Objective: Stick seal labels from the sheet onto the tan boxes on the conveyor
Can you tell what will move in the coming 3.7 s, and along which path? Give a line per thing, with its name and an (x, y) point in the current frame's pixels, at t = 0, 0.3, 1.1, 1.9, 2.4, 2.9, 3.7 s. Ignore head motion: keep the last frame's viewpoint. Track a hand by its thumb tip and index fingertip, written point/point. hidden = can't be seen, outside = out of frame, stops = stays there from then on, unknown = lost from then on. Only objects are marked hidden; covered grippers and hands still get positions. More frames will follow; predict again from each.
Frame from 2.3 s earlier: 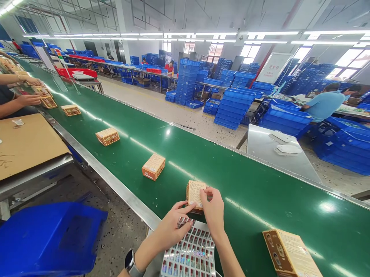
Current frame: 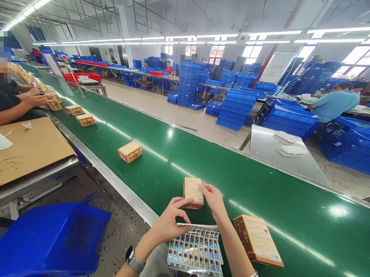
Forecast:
sheet of holographic seal labels: (195, 249) (200, 253) (202, 251) (153, 183) (163, 209) (174, 218) (188, 234)
tan printed box: (129, 152) (129, 152) (129, 152) (151, 163) (158, 175) (164, 180) (177, 189)
left hand: (189, 230)/(190, 230) (193, 235)/(196, 234) (202, 225)/(195, 232) (149, 171)/(145, 163) (160, 194)/(156, 198) (167, 201)/(167, 205) (180, 215)/(174, 220)
right hand: (199, 184)/(197, 186) (203, 187)/(204, 190) (211, 225)/(207, 216) (234, 223)/(231, 219) (197, 183)/(195, 183) (174, 171)/(173, 173) (185, 180)/(186, 182)

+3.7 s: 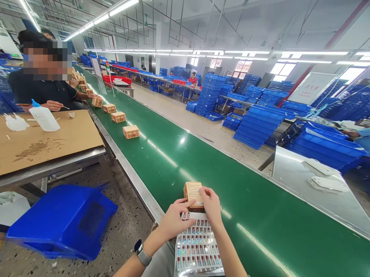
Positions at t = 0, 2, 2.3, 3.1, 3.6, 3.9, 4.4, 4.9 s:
sheet of holographic seal labels: (198, 245) (226, 276) (229, 276) (233, 275) (232, 272) (227, 271) (227, 274) (229, 276)
tan printed box: (194, 195) (258, 241) stops
small seal label: hidden (254, 249) (258, 250) (259, 249) (258, 243) (254, 240) (254, 243) (254, 247)
small seal label: hidden (204, 236) (210, 233) (214, 232) (213, 229) (209, 229) (211, 230) (213, 231)
left hand: (191, 223)/(185, 226) (224, 254)/(213, 261) (221, 242)/(212, 252) (225, 239)/(218, 249) (223, 236)/(212, 245) (219, 235)/(207, 245) (222, 237)/(207, 242) (220, 238)/(202, 242)
right hand: (200, 188)/(200, 190) outside/(255, 254) outside/(259, 254) outside/(261, 253) (261, 271)/(259, 247) (257, 271)/(254, 245) (258, 269)/(254, 246) (261, 270)/(254, 250)

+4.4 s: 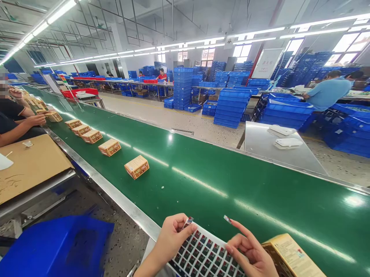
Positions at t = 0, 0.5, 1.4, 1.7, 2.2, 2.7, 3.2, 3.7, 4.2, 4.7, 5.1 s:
sheet of holographic seal labels: (207, 255) (209, 258) (200, 257) (198, 259) (202, 262) (198, 255) (179, 245) (186, 258) (194, 268) (201, 274) (198, 268)
tan printed box: (136, 167) (136, 167) (136, 167) (136, 167) (136, 167) (136, 167) (180, 196) (184, 205) (198, 211) (210, 218) (219, 227)
small seal label: (227, 219) (228, 222) (221, 223) (221, 223) (223, 224) (222, 223) (226, 220) (205, 196) (209, 200) hidden hidden
small seal label: (189, 221) (192, 221) (191, 219) (190, 219) (191, 221) (186, 214) (171, 207) (188, 224) (200, 233) (212, 242) (198, 228)
left hand: (198, 224)/(188, 233) (197, 225)/(183, 234) (198, 225)/(186, 235) (197, 226)/(196, 234) (198, 226)/(192, 240) (190, 219)/(185, 231) (176, 212)/(173, 220) (192, 234)/(190, 237) (206, 247)/(203, 246) (218, 259)/(213, 258) (202, 237)/(193, 248)
right hand: (231, 241)/(229, 221) (233, 241)/(229, 224) (226, 246)/(223, 226) (225, 247)/(223, 226) (228, 249)/(225, 226) (230, 246)/(225, 224) (235, 236)/(230, 223) (207, 194)/(204, 194) (210, 197)/(209, 200) (220, 204)/(222, 202) (222, 210)/(220, 207)

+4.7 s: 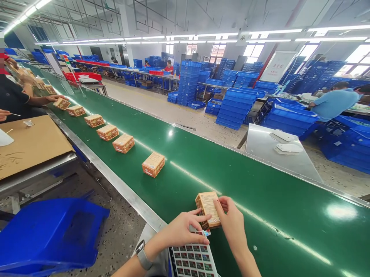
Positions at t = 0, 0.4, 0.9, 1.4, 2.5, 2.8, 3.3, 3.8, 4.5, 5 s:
sheet of holographic seal labels: (194, 259) (191, 254) (185, 247) (170, 226) (186, 243) (189, 240) (186, 250) (192, 260) (192, 260) (188, 259)
tan printed box: (209, 209) (217, 218) (274, 254) (274, 254) (274, 254) (274, 254) (274, 254) (274, 254) hidden hidden
tan printed box: (153, 164) (153, 164) (153, 164) (165, 176) (183, 189) (326, 272) stops
small seal label: (206, 232) (194, 218) (189, 191) (186, 171) hidden hidden hidden hidden hidden hidden
left hand: (211, 248)/(206, 246) (197, 227)/(188, 236) (189, 218)/(183, 229) (171, 195)/(170, 199) (193, 217)/(190, 219) (188, 210)/(188, 214) (182, 216)/(183, 204) (190, 240)/(185, 249) (204, 241)/(202, 243) (202, 236)/(195, 241)
right hand: (216, 198)/(218, 197) (219, 204)/(216, 201) (194, 212)/(192, 216) (189, 172)/(187, 173) (196, 182)/(199, 185) (209, 186)/(211, 186) (207, 234)/(204, 221) (211, 246)/(212, 252) (213, 243)/(211, 247) (215, 242)/(212, 233)

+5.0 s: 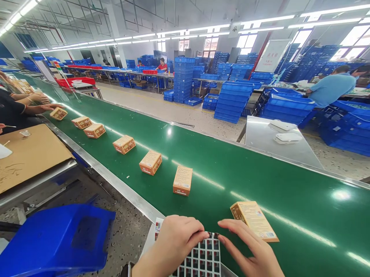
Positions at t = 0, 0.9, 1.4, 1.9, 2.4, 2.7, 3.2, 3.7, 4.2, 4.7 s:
sheet of holographic seal labels: (195, 255) (184, 242) (189, 245) (200, 246) (189, 250) (185, 240) (185, 235) (194, 243) (199, 238) (191, 240)
left hand: (208, 232)/(202, 237) (201, 227)/(197, 226) (211, 234)/(207, 234) (214, 233)/(210, 233) (198, 230)/(200, 228) (194, 218)/(194, 219) (197, 219)/(198, 221) (207, 227)/(208, 229) (210, 227)/(211, 227) (197, 222)/(196, 223)
right hand: (221, 237)/(218, 229) (211, 183)/(209, 183) (219, 188)/(218, 191) (235, 191)/(239, 189) (211, 225)/(205, 223) (213, 215)/(210, 216) (210, 182)/(208, 184) (218, 188)/(219, 191) (230, 198)/(231, 194) (209, 221)/(204, 218)

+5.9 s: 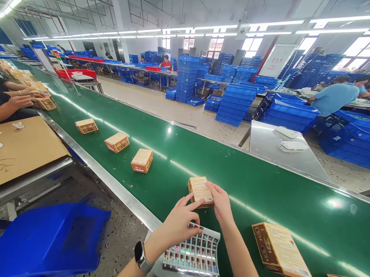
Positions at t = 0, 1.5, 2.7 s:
sheet of holographic seal labels: (192, 251) (196, 261) (180, 246)
left hand: (200, 233)/(199, 232) (198, 233)/(196, 240) (180, 225)/(180, 229)
right hand: (206, 182)/(205, 183) (210, 235)/(206, 237) (189, 178)/(187, 180)

